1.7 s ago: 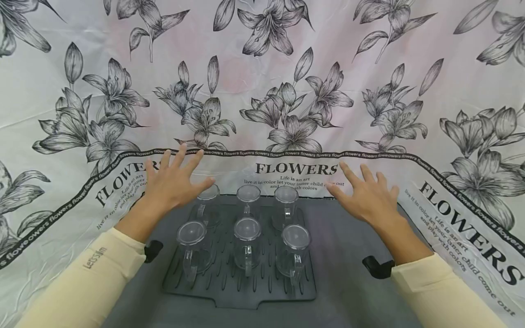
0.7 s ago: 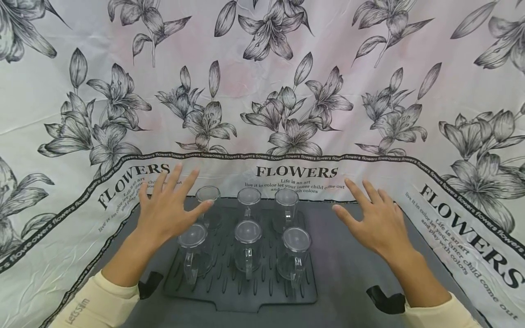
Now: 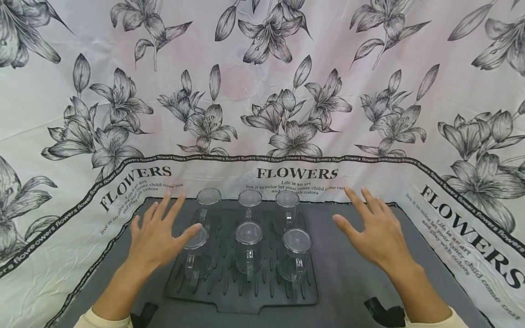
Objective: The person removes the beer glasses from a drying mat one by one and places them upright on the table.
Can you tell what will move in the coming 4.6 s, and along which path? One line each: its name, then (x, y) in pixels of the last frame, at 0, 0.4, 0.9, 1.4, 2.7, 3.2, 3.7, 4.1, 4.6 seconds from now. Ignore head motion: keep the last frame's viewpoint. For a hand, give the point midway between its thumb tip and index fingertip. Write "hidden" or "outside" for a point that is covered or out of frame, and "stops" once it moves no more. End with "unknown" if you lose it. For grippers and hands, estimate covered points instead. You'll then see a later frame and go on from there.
left hand: (196, 207) (190, 220) (187, 241) (190, 257) (195, 279) stops
right hand: (343, 201) (343, 205) (341, 213) (340, 220) (329, 236) (328, 244) (323, 252) (315, 262) (306, 268)

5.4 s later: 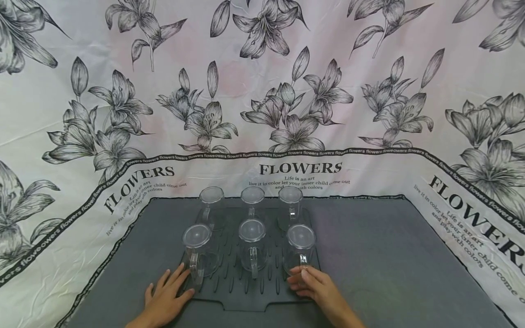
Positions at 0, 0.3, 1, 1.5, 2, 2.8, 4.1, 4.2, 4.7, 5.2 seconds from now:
clear beer mug with handle: (299, 251) (299, 251) (311, 240) (331, 215) (327, 212) (328, 215) (320, 215) (318, 215) (300, 219) (283, 225)
right hand: (300, 268) (301, 267) (314, 263) (329, 243) (331, 241) (322, 246) (314, 252) (315, 253) (301, 259) (308, 256)

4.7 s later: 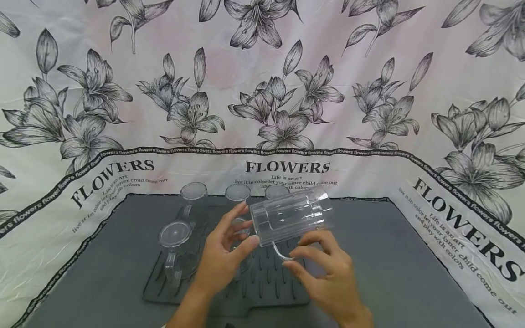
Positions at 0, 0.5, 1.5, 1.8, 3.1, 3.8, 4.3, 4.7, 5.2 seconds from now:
clear beer mug with handle: (290, 217) (271, 223) (292, 222) (289, 224) (321, 205) (336, 196) (339, 192) (337, 191) (335, 191)
left hand: (254, 219) (252, 222) (276, 235) (277, 237) (198, 226) (148, 239) (167, 260) (175, 267) (176, 281)
right hand: (291, 260) (298, 257) (328, 242) (319, 249) (338, 234) (349, 217) (349, 209) (348, 206) (344, 204)

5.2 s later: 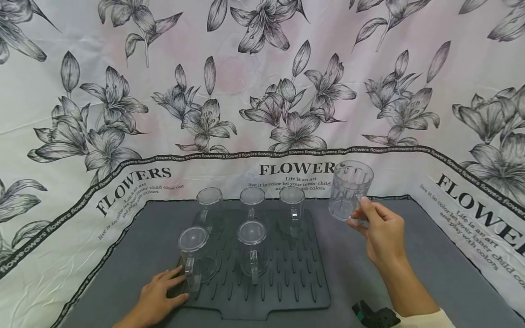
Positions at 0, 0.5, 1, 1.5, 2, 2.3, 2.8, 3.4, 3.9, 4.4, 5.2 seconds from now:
clear beer mug with handle: (349, 191) (352, 194) (350, 201) (349, 211) (350, 212) (350, 212) (345, 211) stops
right hand: (360, 204) (361, 204) (357, 210) (356, 217) (357, 220) (356, 220) (353, 218) (353, 217) (374, 210) (372, 213) (322, 225)

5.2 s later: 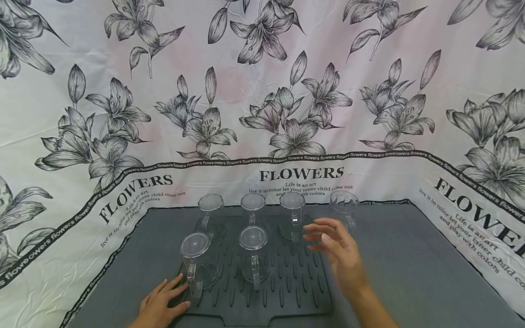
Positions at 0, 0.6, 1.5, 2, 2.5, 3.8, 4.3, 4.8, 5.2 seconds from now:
clear beer mug with handle: (254, 254) (254, 254) (254, 254) (254, 254) (253, 254) (310, 212) (316, 214) stops
right hand: (321, 228) (289, 248) (265, 266) (256, 269) (252, 271) (311, 244) (315, 246) (309, 249) (308, 253)

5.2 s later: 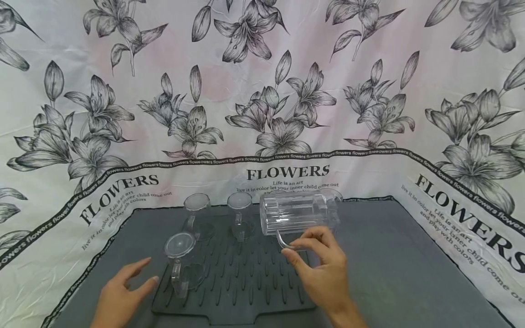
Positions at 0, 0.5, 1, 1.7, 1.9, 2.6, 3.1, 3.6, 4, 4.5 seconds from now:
clear beer mug with handle: (299, 214) (295, 215) (282, 222) (274, 224) (267, 225) (270, 217) (272, 224) (272, 230) (273, 231) (295, 225)
left hand: (163, 264) (177, 237) (238, 221) (249, 221) (244, 220) (247, 227) (257, 238) (266, 246) (266, 247) (254, 240)
right hand: (290, 249) (286, 251) (276, 261) (271, 263) (277, 257) (303, 235) (303, 236) (291, 246) (290, 250) (311, 243)

